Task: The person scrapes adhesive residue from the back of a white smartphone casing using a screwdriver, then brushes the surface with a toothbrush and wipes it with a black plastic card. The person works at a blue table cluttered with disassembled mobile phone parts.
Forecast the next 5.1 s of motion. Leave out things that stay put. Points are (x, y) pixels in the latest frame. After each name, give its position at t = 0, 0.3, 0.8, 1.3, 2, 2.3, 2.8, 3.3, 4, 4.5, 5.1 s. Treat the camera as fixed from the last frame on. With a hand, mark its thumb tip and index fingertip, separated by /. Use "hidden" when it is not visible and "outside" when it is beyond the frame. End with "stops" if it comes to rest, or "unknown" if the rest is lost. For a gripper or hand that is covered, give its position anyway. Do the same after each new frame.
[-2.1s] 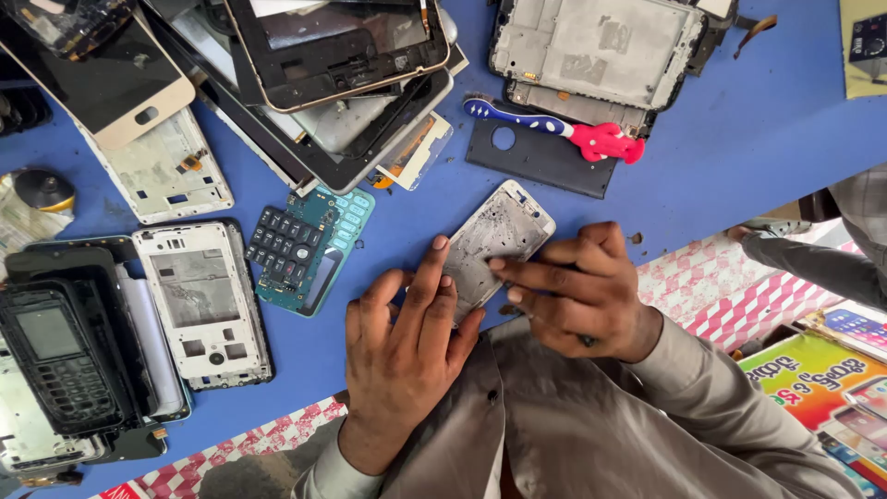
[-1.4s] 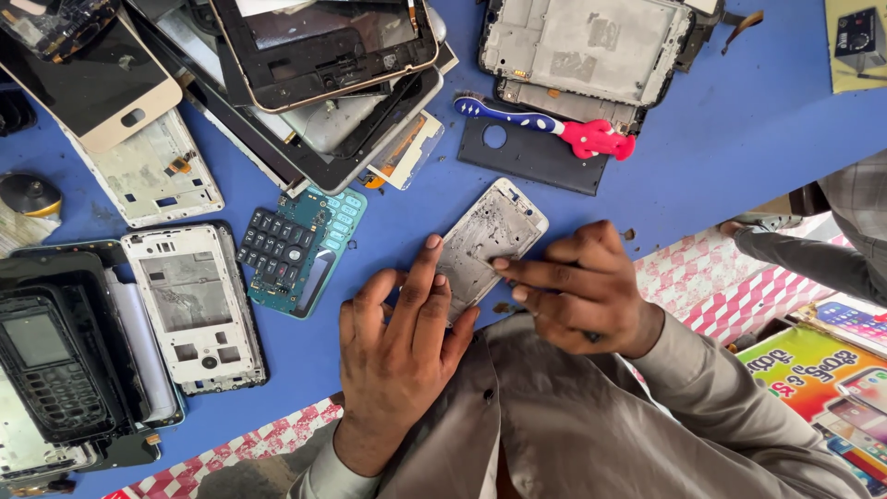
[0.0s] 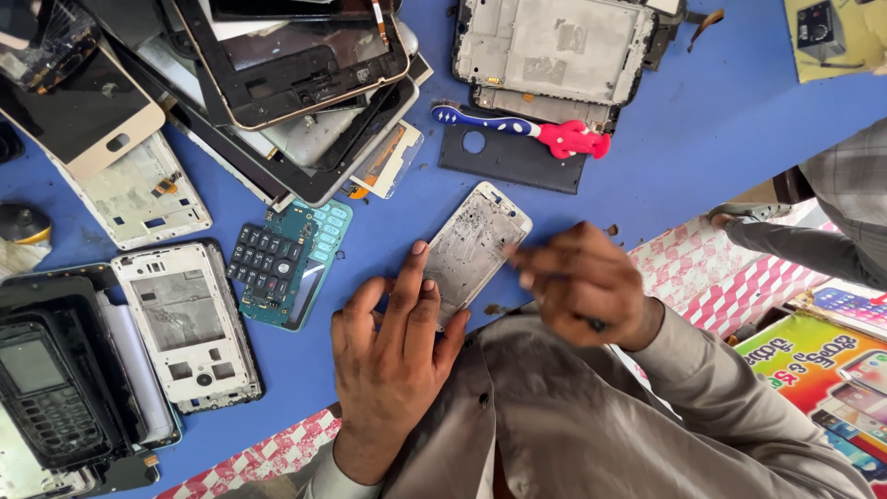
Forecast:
red and black screwdriver: (553, 291) (550, 287) (544, 303) (547, 298) (540, 303) (539, 304) (540, 311) (541, 302) stops
right hand: (543, 274)/(554, 292) (538, 273)/(536, 277) (532, 305)/(523, 299) (540, 294)/(528, 289) (526, 291)/(526, 291) (528, 299)/(525, 297) (535, 303)/(523, 300) (528, 297)/(524, 294) (536, 291)/(529, 288) stops

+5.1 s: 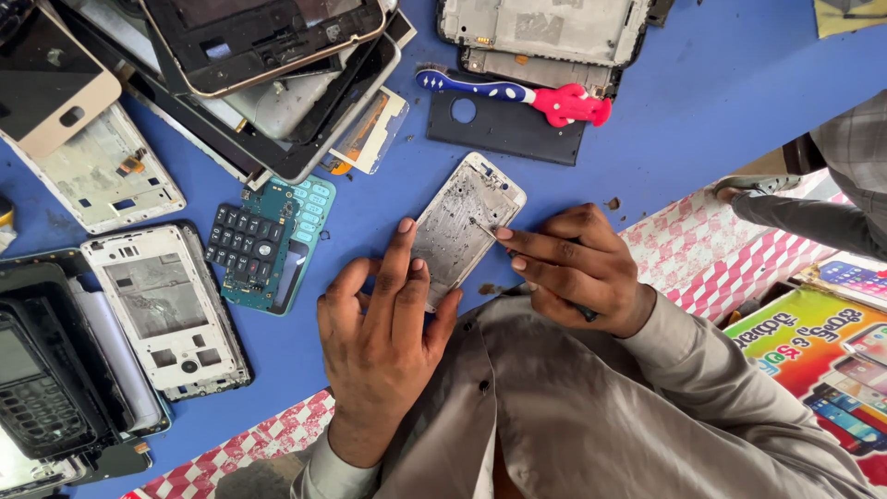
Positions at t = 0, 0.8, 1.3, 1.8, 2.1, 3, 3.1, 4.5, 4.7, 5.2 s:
red and black screwdriver: (542, 276) (551, 281) (547, 278) (553, 285) (564, 275) (560, 275) (553, 291) (568, 275) (567, 281) (581, 269)
right hand: (538, 266)/(527, 260) (535, 257)/(527, 251) (542, 272)/(533, 267) (546, 277)/(543, 276) (553, 255)/(543, 252) (545, 271)/(539, 274) (540, 283)/(538, 283) (552, 252)/(542, 252) (556, 266)/(542, 263) (565, 256)/(556, 253)

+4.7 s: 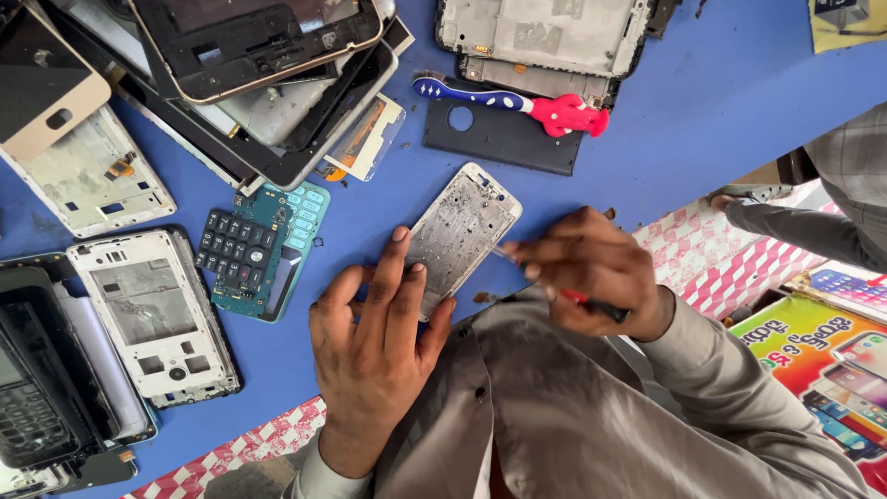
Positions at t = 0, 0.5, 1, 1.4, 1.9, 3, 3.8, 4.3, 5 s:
red and black screwdriver: (565, 290) (579, 277) (576, 285) (577, 280) (580, 282) (571, 283) (567, 283) (555, 282) (512, 278)
white smartphone casing: (455, 233) (457, 232) (454, 235) (452, 236) (453, 237) (454, 235) (454, 235) (447, 229) (417, 226)
left hand: (447, 297)/(413, 270) (446, 299)/(413, 271) (445, 299)/(412, 272) (443, 302)/(410, 274) (445, 302)/(410, 275) (446, 302)/(412, 271) (446, 301)/(412, 271) (440, 294)/(407, 259) (412, 284)/(386, 243)
right hand: (554, 275)/(541, 272) (564, 265)/(555, 262) (565, 272)/(550, 271) (562, 263)/(551, 258) (569, 261)/(560, 261) (557, 267)/(548, 261) (548, 266)/(543, 260) (534, 264)/(525, 252) (491, 264)/(472, 257)

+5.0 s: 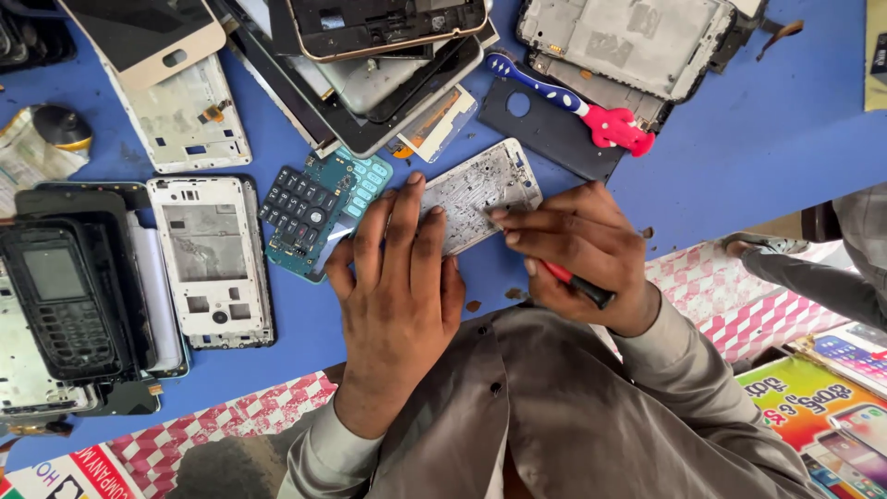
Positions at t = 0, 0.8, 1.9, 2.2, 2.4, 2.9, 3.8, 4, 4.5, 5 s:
red and black screwdriver: (550, 265) (531, 258) (521, 265) (532, 259) (526, 264) (534, 263) (555, 261) (547, 267) (529, 262) (518, 252)
left hand: (449, 259)/(432, 214) (455, 259)/(437, 208) (454, 255)/(439, 204) (458, 256)/(440, 204) (458, 254)/(440, 205) (456, 255)/(441, 210) (455, 253)/(442, 209) (457, 254)/(441, 209) (461, 255)/(429, 188) (463, 256)/(434, 195)
right hand: (530, 250)/(516, 238) (517, 255)/(502, 226) (515, 259)/(495, 241) (523, 251)/(502, 227) (520, 261)/(498, 238) (520, 258)/(502, 235) (541, 253)/(525, 234) (535, 254)/(519, 241) (517, 262)/(498, 244) (509, 248)/(490, 232)

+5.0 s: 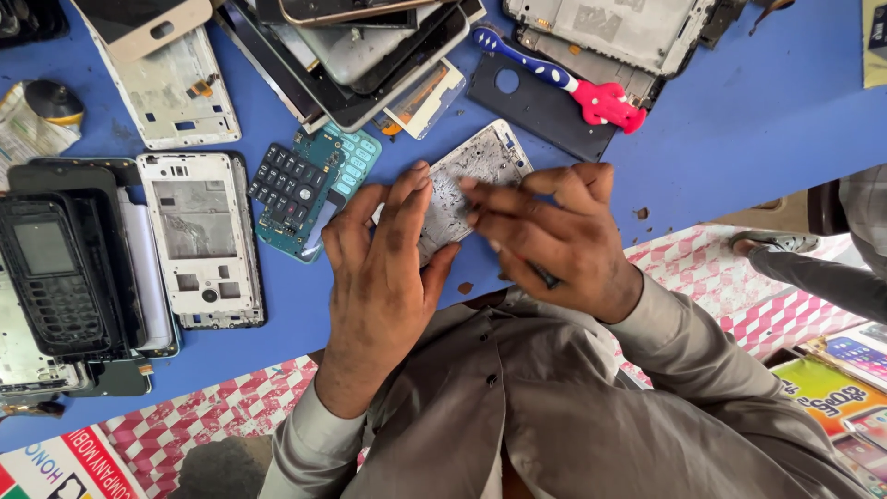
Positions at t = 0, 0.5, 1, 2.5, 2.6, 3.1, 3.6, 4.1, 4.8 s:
red and black screwdriver: (507, 238) (504, 232) (497, 251) (494, 262) (481, 267) (480, 270) (474, 269) (479, 267) (480, 275)
right hand: (499, 235)/(478, 218) (496, 235)/(476, 212) (484, 243)/(468, 233) (481, 250)/(460, 230) (472, 261)/(455, 251) (470, 264)/(456, 256) (464, 266)/(455, 257) (460, 270)/(450, 254) (468, 267)/(459, 260)

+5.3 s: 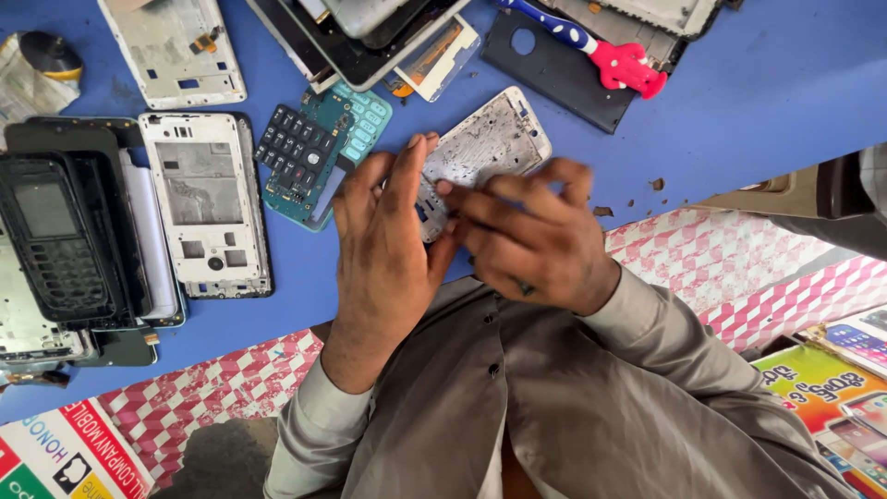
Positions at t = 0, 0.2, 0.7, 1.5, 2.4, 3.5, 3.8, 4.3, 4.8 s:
red and black screwdriver: (485, 244) (496, 241) (495, 241) (496, 243) (483, 239) (480, 238) (484, 240) (494, 246) (518, 256)
white smartphone casing: (474, 161) (474, 164) (476, 163) (473, 163) (475, 163) (470, 166) (470, 166) (477, 171) (475, 183)
left hand: (451, 227)/(415, 141) (456, 226)/(417, 142) (456, 221)/(419, 141) (455, 223)/(419, 140) (451, 222)/(414, 141) (445, 223)/(389, 134) (449, 222)/(370, 130) (457, 220)/(380, 133) (463, 236)/(399, 149)
right hand: (474, 239)/(463, 224) (487, 233)/(474, 217) (483, 234)/(473, 222) (477, 235)/(466, 223) (473, 236)/(461, 223) (471, 238)/(456, 224) (473, 238)/(460, 227) (481, 248)/(468, 231) (497, 241)/(479, 224)

